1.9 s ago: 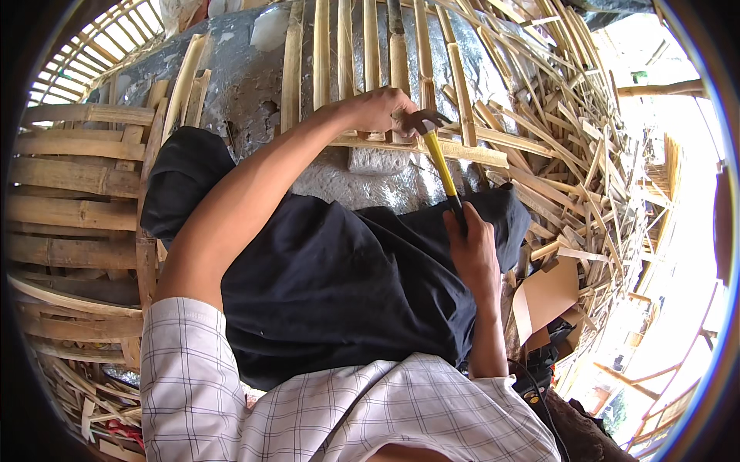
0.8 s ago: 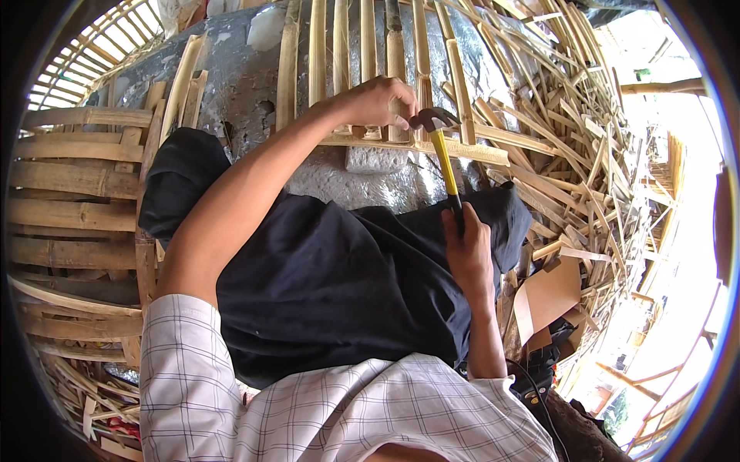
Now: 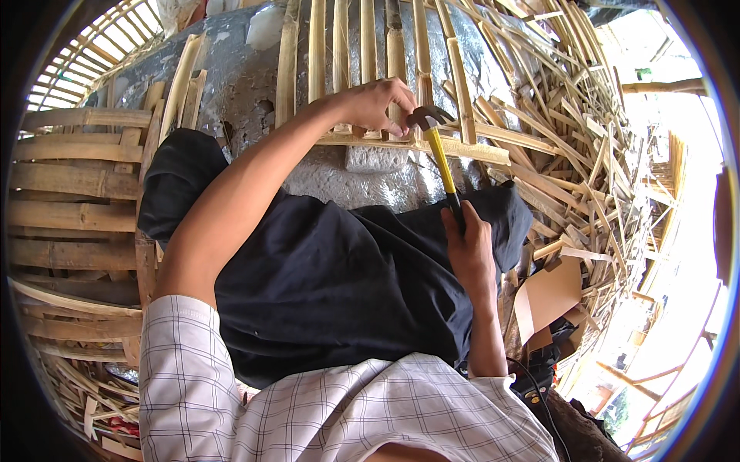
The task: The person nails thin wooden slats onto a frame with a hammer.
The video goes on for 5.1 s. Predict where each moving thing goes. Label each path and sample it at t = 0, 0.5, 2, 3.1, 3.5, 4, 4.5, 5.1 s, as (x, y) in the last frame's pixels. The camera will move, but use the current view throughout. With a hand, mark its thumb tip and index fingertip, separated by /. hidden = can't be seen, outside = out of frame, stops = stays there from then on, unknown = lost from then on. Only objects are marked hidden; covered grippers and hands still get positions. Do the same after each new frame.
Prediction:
claw hammer with yellow and black handle: (441, 157) (436, 158) (454, 153) (434, 159) (443, 149) (458, 143) (433, 152) (467, 142)
left hand: (397, 136)/(406, 122) (401, 137)/(404, 120) (396, 137)/(404, 128) (394, 112)/(405, 108) (395, 110)/(411, 95) (385, 109)/(394, 98) (374, 102)/(396, 98) (373, 104)/(396, 100)
right hand: (447, 211)/(457, 215) (446, 216)/(458, 218) (447, 214)/(463, 200) (444, 217)/(461, 202) (451, 210)/(466, 201) (455, 209)/(475, 188) (447, 212)/(464, 190) (452, 210)/(467, 195)

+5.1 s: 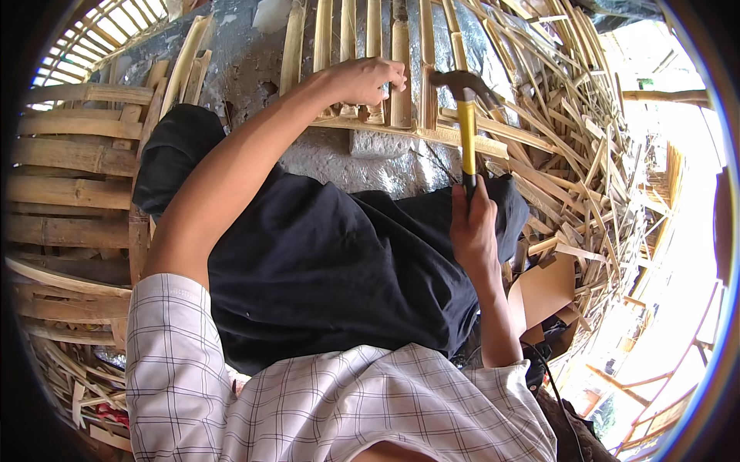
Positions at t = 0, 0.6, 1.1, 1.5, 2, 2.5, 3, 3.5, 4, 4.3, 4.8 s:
claw hammer with yellow and black handle: (467, 131) (449, 144) (469, 140) (469, 143) (446, 141) (441, 133) (436, 135) (441, 116) (436, 137) (435, 132) (440, 127)
left hand: (375, 91)/(397, 88) (391, 103)/(395, 97) (393, 123)/(392, 105) (388, 109)/(389, 102) (387, 114)/(391, 98) (376, 125)/(393, 86) (378, 131)/(392, 96) (375, 123)/(397, 85) (379, 133)/(390, 100) (376, 131)/(389, 99) (369, 125)/(383, 94)
right hand: (449, 197)/(465, 183) (454, 198)/(464, 203) (455, 185)/(453, 200) (454, 186)/(454, 198) (437, 187)/(441, 200) (447, 185)/(457, 191) (457, 176)/(469, 178) (460, 178)/(470, 174) (455, 185)/(465, 182) (453, 183)/(464, 180) (458, 183)/(471, 181)

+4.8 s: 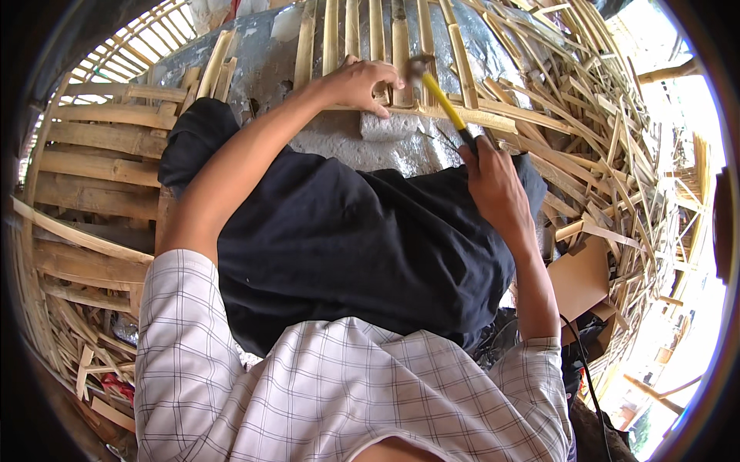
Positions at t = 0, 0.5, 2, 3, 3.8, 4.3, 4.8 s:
claw hammer with yellow and black handle: (443, 100) (463, 86) (466, 118) (523, 132) (442, 93) (440, 129) (434, 120)
left hand: (384, 112)/(395, 84) (384, 118)/(398, 88) (394, 78)/(412, 67) (397, 80)/(418, 73) (387, 78)/(406, 69) (385, 80)/(406, 73) (386, 79)/(399, 73)
right hand: (466, 152)/(480, 151) (466, 149)/(482, 146) (453, 168)/(464, 168) (479, 161)/(475, 172) (447, 152)/(459, 160) (439, 180)/(450, 184) (438, 167)/(451, 175)

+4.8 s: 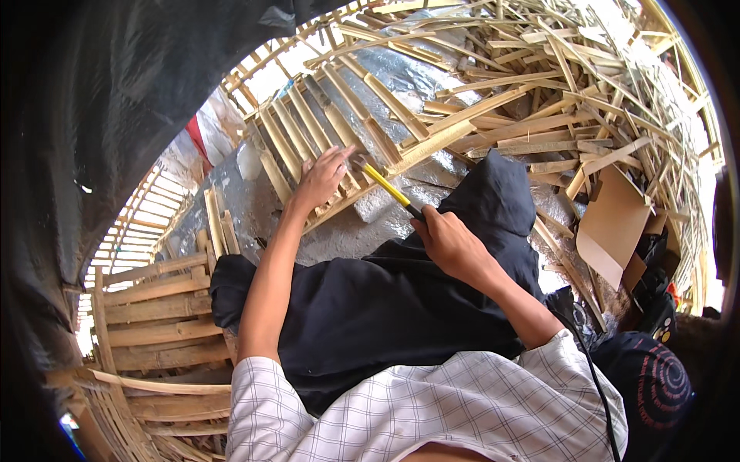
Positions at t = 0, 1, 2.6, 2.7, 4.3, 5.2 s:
claw hammer with yellow and black handle: (387, 186) (394, 187) (444, 80) (444, 81) (438, 99) (426, 105)
slatted bamboo frame: (318, 134) (318, 134) (283, 76) (283, 75) (184, 136) (194, 204)
left hand: (342, 165)/(350, 151) (330, 165)/(341, 152) (285, 50)/(278, 53) (284, 47)/(277, 52) (118, 186)/(127, 175) (163, 246)/(162, 247)
right hand: (414, 222)/(429, 220) (414, 227)/(426, 228) (430, 110)/(433, 126) (430, 110)/(434, 126) (426, 120)/(436, 132) (421, 131)/(436, 139)

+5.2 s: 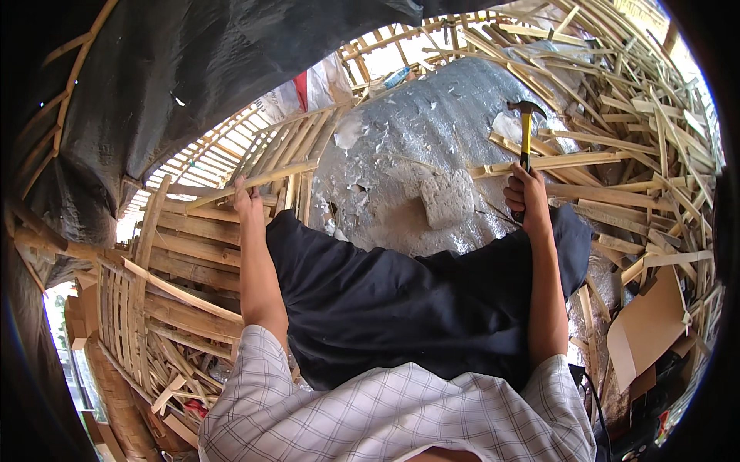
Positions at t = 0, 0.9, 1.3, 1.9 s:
claw hammer with yellow and black handle: (526, 141) (525, 139) (558, 136) (515, 141)
slatted bamboo frame: (283, 150) (326, 111) (422, 138) (418, 151)
left hand: (240, 176)/(239, 176) (270, 139)/(269, 145) (354, 158)/(354, 162) (348, 160)/(364, 158)
right hand: (515, 164)/(525, 177) (515, 163)/(523, 176) (543, 157)/(550, 173) (511, 171)/(519, 187)

